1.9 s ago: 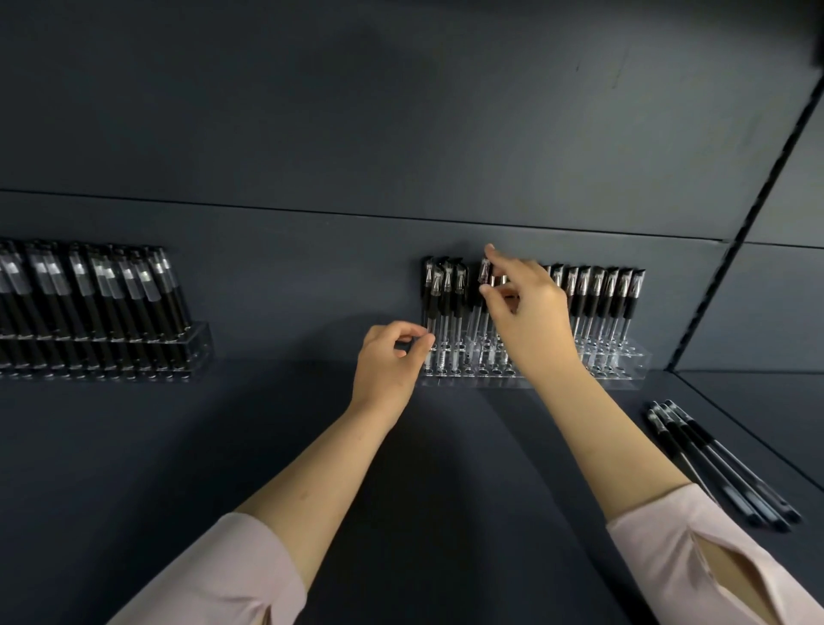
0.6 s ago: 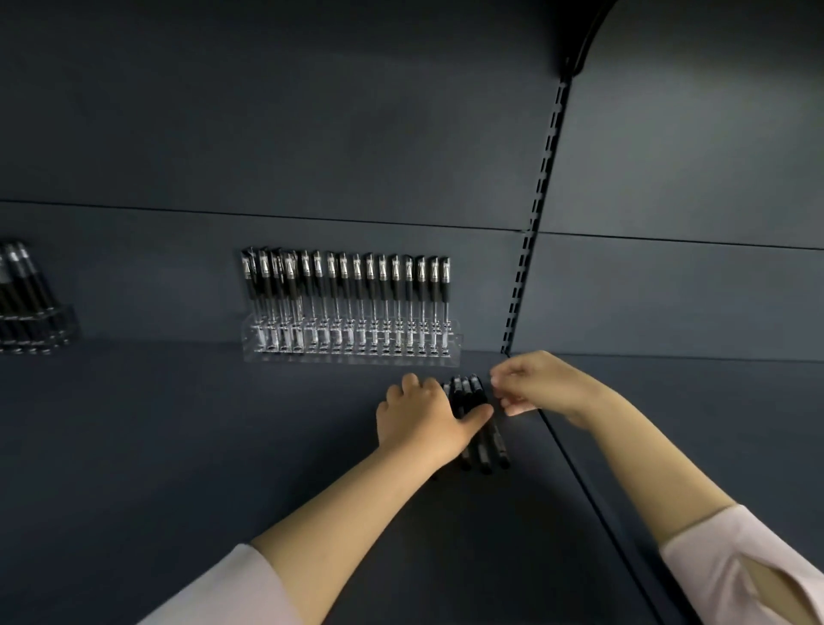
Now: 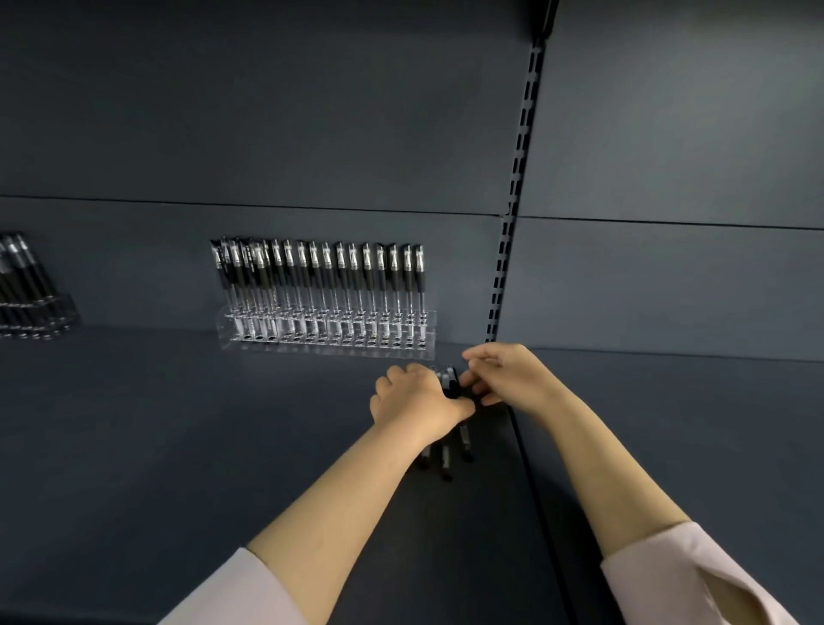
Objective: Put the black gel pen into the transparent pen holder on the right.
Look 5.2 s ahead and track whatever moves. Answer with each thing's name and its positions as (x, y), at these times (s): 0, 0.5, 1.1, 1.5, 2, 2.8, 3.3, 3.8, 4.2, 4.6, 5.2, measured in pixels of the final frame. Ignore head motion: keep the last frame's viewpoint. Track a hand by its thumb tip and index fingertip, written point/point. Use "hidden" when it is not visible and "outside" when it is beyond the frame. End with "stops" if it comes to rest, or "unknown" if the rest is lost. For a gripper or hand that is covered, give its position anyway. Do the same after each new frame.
bunch of black gel pens: (448, 420) (432, 392) (408, 399) (288, 372) (171, 329) (188, 321) (174, 312) (190, 314) stops
black gel pen: hidden hidden hidden (337, 360) (273, 249) (263, 281) (270, 287) hidden hidden hidden hidden
black gel pen: hidden hidden hidden hidden hidden hidden hidden hidden (232, 313) (321, 266) (279, 286)
left hand: (468, 396)/(414, 368) (444, 395)/(410, 375) (425, 384)/(417, 390) (329, 337)/(337, 354) (195, 298)/(215, 303) (215, 302)/(221, 317) (200, 293)/(212, 304) (218, 303)/(232, 305) (221, 306)/(236, 312) (215, 305)/(229, 310) (217, 305)/(224, 313)
right hand: (475, 362)/(460, 358) (482, 361)/(464, 353) (452, 354)/(443, 356) (353, 310)/(372, 298) (293, 225)/(295, 194) (267, 266)/(262, 224) (274, 281)/(273, 240) (255, 263)/(253, 251) (250, 273)/(256, 264) (348, 244)/(350, 231) (288, 250)/(285, 241)

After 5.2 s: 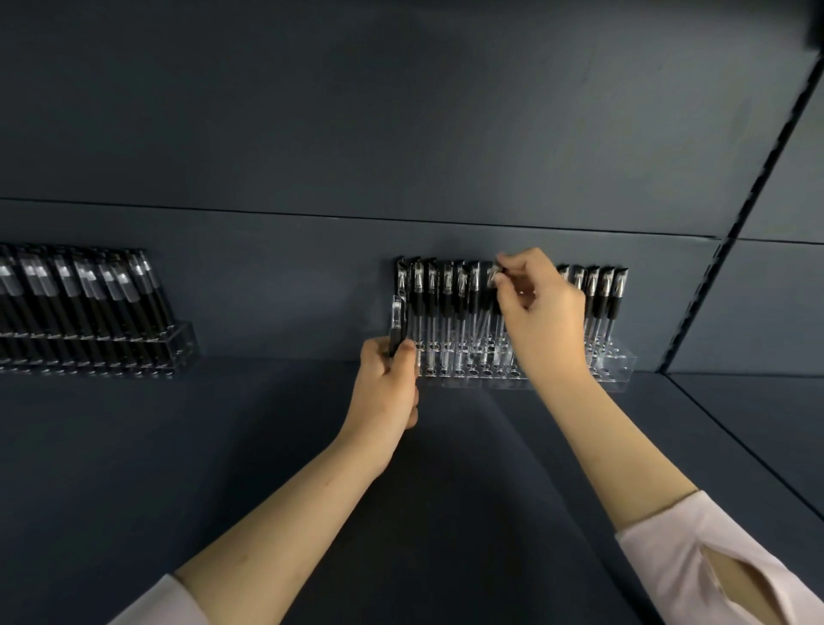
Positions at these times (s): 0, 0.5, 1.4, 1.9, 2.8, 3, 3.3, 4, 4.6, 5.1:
black gel pen: hidden hidden hidden (474, 330) (496, 319) (491, 315) (492, 320) hidden hidden hidden
black gel pen: hidden hidden hidden (424, 353) (423, 355) (420, 352) (416, 353) (449, 349) (557, 301) (517, 318)
left hand: (409, 341)/(412, 349) (416, 339)/(418, 340) (418, 341)/(429, 355) (439, 345)/(456, 367) (427, 340)/(428, 373) (420, 342)/(424, 374) (413, 361)/(423, 373) (446, 347)/(467, 368) (438, 375)/(436, 338) (435, 377)/(436, 336)
right hand: (503, 276)/(498, 267) (487, 273)/(487, 258) (490, 288)/(496, 266) (511, 283)/(524, 268) (504, 283)/(503, 265) (496, 286)/(496, 253) (496, 298)/(497, 268) (475, 312)/(473, 296) (603, 268)/(623, 259) (524, 277)/(529, 261)

